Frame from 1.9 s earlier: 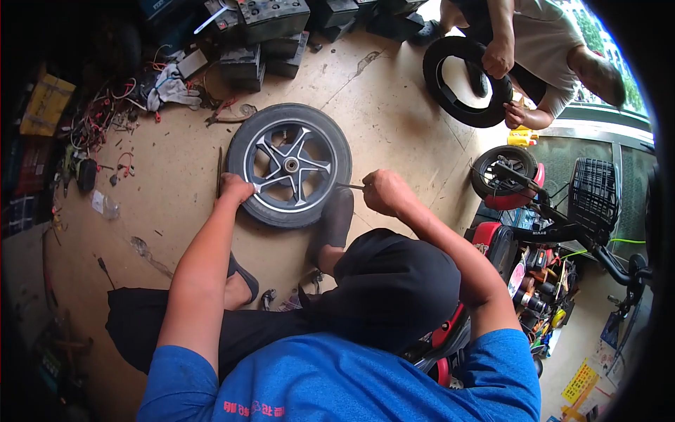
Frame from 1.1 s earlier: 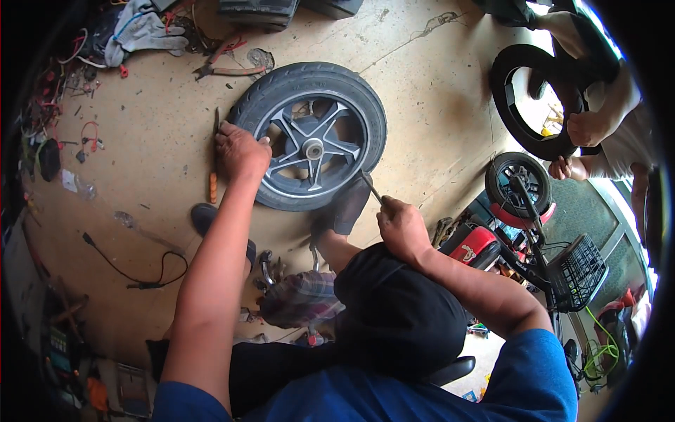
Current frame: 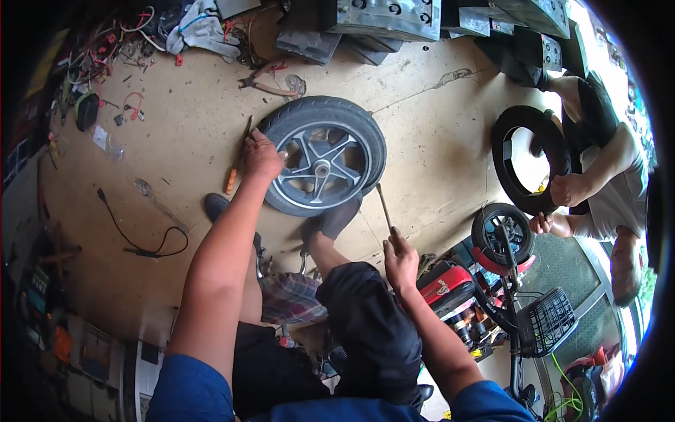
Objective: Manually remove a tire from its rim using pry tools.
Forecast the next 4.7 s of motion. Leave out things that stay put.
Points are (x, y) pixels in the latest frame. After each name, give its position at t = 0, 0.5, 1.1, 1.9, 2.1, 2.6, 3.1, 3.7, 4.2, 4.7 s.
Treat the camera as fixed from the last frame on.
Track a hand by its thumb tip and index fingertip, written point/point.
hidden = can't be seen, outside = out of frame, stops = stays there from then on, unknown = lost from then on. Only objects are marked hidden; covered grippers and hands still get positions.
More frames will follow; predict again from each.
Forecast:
scooter wheel with black tire and alloy rim: (320, 158) (335, 155) (328, 154) (324, 154) (330, 153) (341, 154) (335, 160) (327, 156) stops
yellow-handled screwdriver: (389, 223) (402, 175) (362, 132) (298, 153) (301, 150) hidden hidden hidden hidden hidden
orange-handled screwdriver: (238, 158) (238, 158) (238, 158) (238, 158) (238, 158) (238, 158) (238, 158) (210, 123) (180, 127) (180, 127)
left hand: (284, 150)/(256, 128) (304, 136)/(263, 124) (295, 130)/(274, 118) (270, 114)/(280, 115) (280, 113)/(281, 104) (275, 136)/(278, 130) (270, 150)/(257, 133) (214, 137)/(211, 134) (273, 128)/(271, 106) (217, 206)/(221, 164)
right hand: (388, 240)/(395, 226) (403, 188)/(407, 181) (367, 146)/(371, 139) (307, 169)/(306, 163) (314, 170)/(314, 167) (316, 222)/(319, 219) (298, 231)/(300, 226) (300, 231)/(300, 227) (290, 220)/(289, 211) (284, 207)/(284, 198)

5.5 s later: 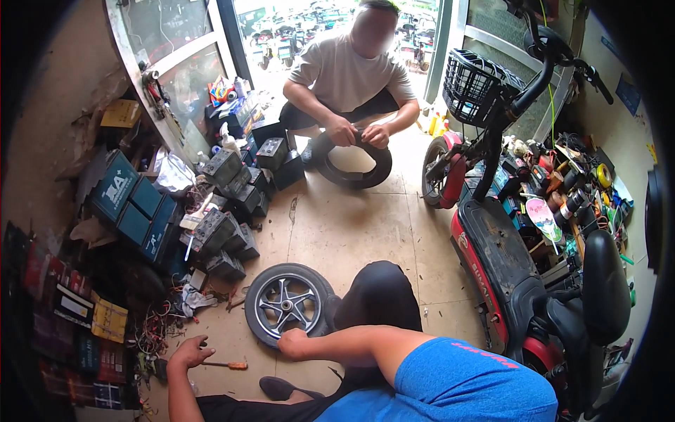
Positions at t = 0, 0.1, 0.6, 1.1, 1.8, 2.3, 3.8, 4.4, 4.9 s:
yellow-handled screwdriver: hidden hidden hidden hidden hidden hidden hidden (394, 258) (411, 277)
left hand: (214, 354)/(204, 341) (214, 355)/(204, 341) (213, 353)/(204, 340) (213, 359)/(204, 347) (212, 360)/(203, 347) (211, 360)/(202, 347) (220, 354)/(213, 340) (242, 353)/(234, 346) (253, 316)/(255, 326)
right hand: (290, 350)/(288, 348) (290, 351)/(288, 349) (291, 353)/(290, 350) (288, 355)/(288, 354) (292, 355)/(291, 353) (293, 354)/(292, 352) (293, 340)/(295, 337) (391, 270)/(398, 269) (338, 281)/(346, 272)

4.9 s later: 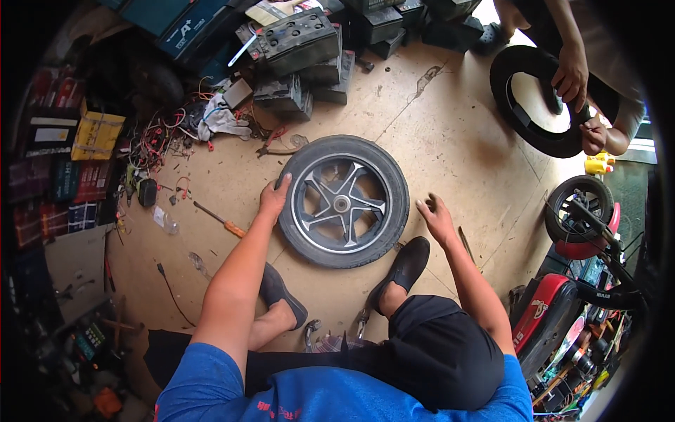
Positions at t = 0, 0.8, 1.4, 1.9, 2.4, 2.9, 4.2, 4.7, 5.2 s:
scooter wheel with black tire and alloy rim: (343, 202) (392, 188) (405, 199) (385, 207) (358, 235) (337, 227) (352, 255) (350, 232) (343, 217)
left hand: (290, 175)/(284, 181) (360, 210)/(351, 150) (382, 206)/(377, 167) (334, 229)/(336, 162) (272, 252)/(281, 195) (248, 243)/(250, 195) (262, 229)/(277, 236) (284, 221)/(281, 216) (291, 196)/(284, 190)
right hand: (418, 204)/(430, 196) (424, 215)/(439, 152) (433, 211)/(439, 172) (412, 218)/(420, 179) (378, 240)/(385, 205) (365, 230)/(372, 194) (410, 216)/(397, 220) (391, 238)/(397, 223) (479, 270)/(484, 264)

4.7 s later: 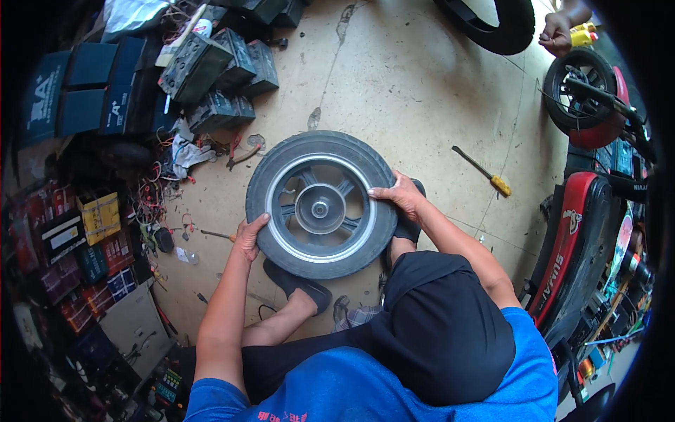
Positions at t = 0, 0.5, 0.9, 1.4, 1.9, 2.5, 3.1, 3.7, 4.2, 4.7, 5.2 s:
scooter wheel with black tire and alloy rim: (321, 205) (317, 192) (318, 188) (321, 183) (319, 184) (316, 189) (302, 183) (292, 177) (300, 174) stops
yellow-handled screwdriver: (483, 171) (482, 170) (425, 187) (385, 203) (383, 191) (376, 204) (386, 181) (396, 176) (407, 183) (401, 182) (394, 182)
left hand: (266, 217)/(269, 213) (267, 191)/(264, 188) (271, 196)/(257, 198) (291, 210)/(269, 208) (300, 202)/(281, 206) (289, 200)/(279, 212) (281, 202)/(272, 222) stops
right hand: (371, 194)/(380, 175) (497, 192)/(500, 184) (453, 216)/(457, 203) (415, 186)/(415, 183) (408, 169)/(409, 162) (403, 194)/(412, 191) (405, 195)/(408, 188) (414, 178)/(414, 172) (423, 184)/(427, 178) (419, 190)/(422, 181) (408, 186)/(417, 183)

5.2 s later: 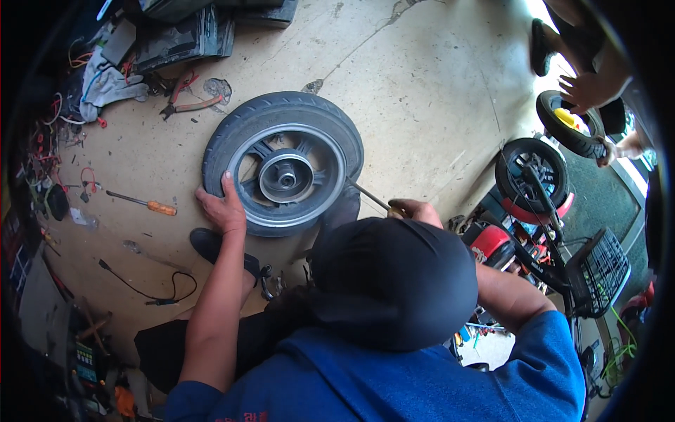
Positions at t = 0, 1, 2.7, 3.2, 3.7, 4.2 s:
yellow-handled screwdriver: (382, 205) (369, 209) (360, 215) (370, 201) (377, 189) (327, 162)
left hand: (230, 172)/(202, 183) (244, 160)/(214, 176) (315, 194)/(276, 200) (385, 205)/(383, 214) (405, 200)/(391, 201) (346, 166)/(350, 165)
right hand: (395, 214)/(395, 206) (374, 226)/(376, 214) (366, 230)/(371, 225) (377, 210)/(373, 218) (387, 201)/(380, 206) (343, 171)/(344, 179)

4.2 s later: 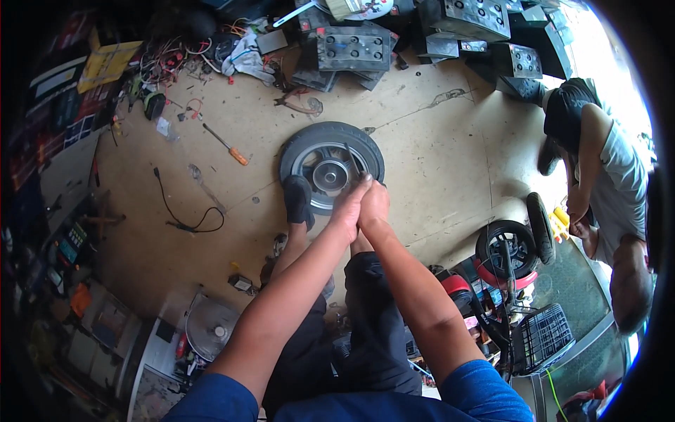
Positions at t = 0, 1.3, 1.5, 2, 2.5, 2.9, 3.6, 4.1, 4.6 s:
scooter wheel with black tire and alloy rim: (331, 169) (339, 166) (339, 166) (335, 166) (341, 166) (348, 163) (341, 162) stops
yellow-handled screwdriver: (360, 172) (323, 126) (326, 140) (332, 172) (322, 183) (332, 160) (321, 164) (314, 165) (317, 170)
orange-handled screwdriver: (226, 145) (226, 145) (226, 145) (226, 145) (226, 145) (232, 133) (401, 200) (401, 161) (392, 132)
left hand: (369, 176)/(371, 179) (307, 144)/(299, 133) (305, 143)/(297, 134) (329, 162)/(296, 138) (329, 165)/(302, 134) (332, 165)/(306, 132) (322, 151)/(295, 121) (319, 151)/(297, 117) (322, 155)/(299, 122)
right hand: (366, 181)/(365, 187) (322, 131)/(328, 131) (318, 146)/(323, 147) (327, 189)/(336, 187) (319, 202)/(324, 199) (240, 149)/(242, 146) (410, 205)/(417, 199) (408, 165)/(417, 160) (402, 130)/(416, 125)

